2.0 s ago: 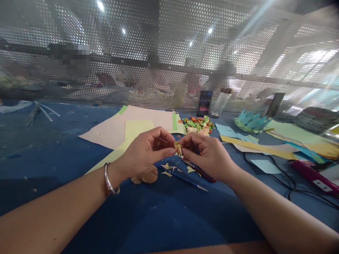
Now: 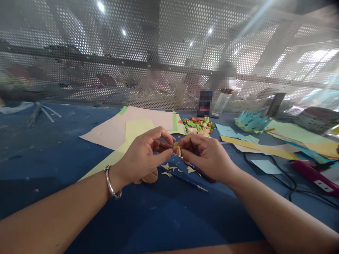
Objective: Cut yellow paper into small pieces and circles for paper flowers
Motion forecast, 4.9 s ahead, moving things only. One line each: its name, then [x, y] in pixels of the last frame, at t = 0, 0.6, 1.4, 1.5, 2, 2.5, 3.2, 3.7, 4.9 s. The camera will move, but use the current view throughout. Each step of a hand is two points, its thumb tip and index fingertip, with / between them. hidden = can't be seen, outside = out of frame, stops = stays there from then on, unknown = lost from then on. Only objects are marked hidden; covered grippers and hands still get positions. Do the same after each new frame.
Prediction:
small yellow paper flower: [177, 149] [178, 149] [176, 151] [176, 150] [176, 150] [175, 151] [172, 153] [170, 155] [162, 136]
blue hot glue gun: hidden hidden hidden hidden hidden hidden hidden [212, 154] [196, 147]
left hand: [176, 152]/[173, 147] [178, 154]/[177, 151] [175, 153]/[174, 153] [175, 153]/[175, 153] [177, 153]/[174, 155] [171, 154]/[173, 157] [169, 155]/[172, 158] [171, 156]/[168, 159] [162, 138]/[158, 139]
right hand: [182, 153]/[179, 151] [183, 153]/[180, 153] [181, 155]/[178, 155] [181, 156]/[178, 157] [182, 154]/[177, 155] [181, 154]/[177, 157] [180, 155]/[173, 157] [177, 155]/[173, 161] [197, 151]/[210, 153]

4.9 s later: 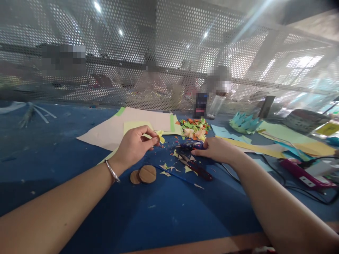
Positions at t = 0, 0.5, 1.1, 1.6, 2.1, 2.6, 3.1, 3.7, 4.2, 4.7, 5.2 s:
blue hot glue gun: [193, 147] [193, 138] [190, 130] [190, 130] [190, 130] [190, 129] [189, 130] [194, 144] [193, 148] stops
left hand: [160, 139]/[157, 140] [161, 142]/[157, 141] [163, 145]/[161, 145] [163, 146]/[161, 146] [163, 146]/[161, 146] [162, 147]/[160, 146] [161, 143]/[159, 144] [161, 138]/[158, 136] [161, 139]/[159, 138] stops
right hand: [194, 152]/[206, 153] [197, 143]/[204, 145] [194, 139]/[201, 135] [193, 139]/[201, 134] [194, 139]/[201, 135] [195, 138]/[202, 134] [195, 139]/[201, 135] [193, 148]/[206, 148] [174, 166]/[169, 168] [170, 172]/[171, 171] [174, 170]/[173, 173]

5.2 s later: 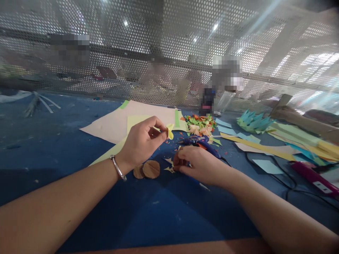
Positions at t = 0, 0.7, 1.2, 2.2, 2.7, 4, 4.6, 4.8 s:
small yellow paper flower: [170, 131] [175, 139] [178, 139] [182, 137] [182, 137] [180, 138] stops
left hand: [168, 134]/[166, 133] [173, 142]/[172, 141] [174, 143]/[173, 143] [177, 143]/[177, 144] [178, 143]/[177, 145] [174, 142]/[175, 144] stops
right hand: [179, 166]/[177, 169] [188, 146]/[187, 146] [188, 141]/[188, 140] [189, 135]/[190, 137] [188, 136]/[188, 138] [185, 140]/[185, 141] [183, 142]/[183, 141] [183, 143]/[182, 139]

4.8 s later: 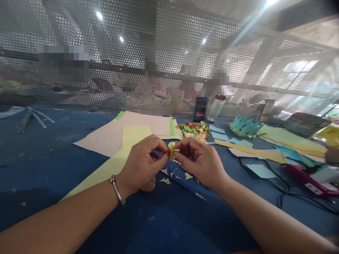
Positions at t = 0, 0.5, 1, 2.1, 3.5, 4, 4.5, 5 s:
small yellow paper flower: [172, 150] [170, 146] [169, 144] [168, 152] [168, 155] [168, 155] [167, 153] [198, 128]
left hand: [167, 154]/[167, 155] [165, 151]/[165, 153] [165, 148]/[165, 151] [165, 148]/[164, 147] [166, 153]/[165, 153] [167, 152]/[165, 153] [167, 149]/[163, 151] [160, 147]/[158, 148]
right hand: [176, 155]/[175, 151] [176, 153]/[177, 149] [174, 156]/[175, 154] [177, 156]/[176, 156] [176, 157]/[173, 159] [175, 158]/[173, 158] [177, 158]/[174, 158] [202, 129]/[200, 133]

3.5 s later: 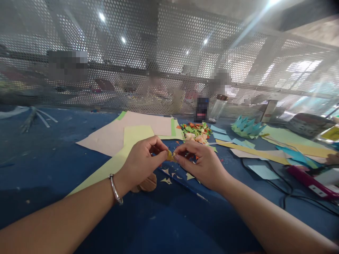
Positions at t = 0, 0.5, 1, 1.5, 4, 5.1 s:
small yellow paper flower: [170, 155] [170, 155] [169, 153] [199, 128] hidden hidden
pale yellow paper sheet: [138, 135] [138, 135] [138, 135] [138, 135] [127, 102] [157, 123]
larger brown cardboard circle: [148, 183] [148, 183] [148, 183] [148, 183] [148, 183] [175, 145]
left hand: [167, 153]/[166, 153] [169, 152]/[166, 153] [168, 149]/[164, 151] [162, 147]/[160, 148] [134, 118]/[133, 114] [155, 138]/[163, 140]
right hand: [177, 157]/[175, 159] [176, 158]/[174, 158] [179, 158]/[175, 158] [203, 130]/[202, 133] [154, 192]/[155, 175] [183, 139]/[183, 147]

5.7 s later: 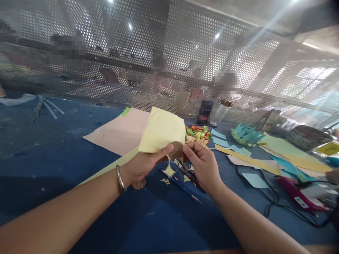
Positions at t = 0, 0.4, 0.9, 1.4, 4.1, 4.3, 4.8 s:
pale yellow paper sheet: [163, 131] [160, 135] [160, 136] [159, 140] [169, 123] [166, 126] [154, 122]
larger brown cardboard circle: [176, 150] [171, 150] [174, 152] [174, 151] [176, 135] [173, 136] [163, 131]
scissors with dark red handles: [191, 176] [191, 176] [191, 176] [191, 176] [191, 176] [191, 176] [184, 167]
left hand: [174, 149]/[179, 147] [169, 143]/[171, 144] [172, 146]/[175, 143] [171, 145]/[175, 143] unknown
right hand: [185, 147]/[185, 156] [173, 158]/[175, 144] [175, 155]/[175, 146] [171, 157]/[175, 144] [181, 131]/[180, 127] [180, 134]/[179, 135] [196, 174]/[197, 176]

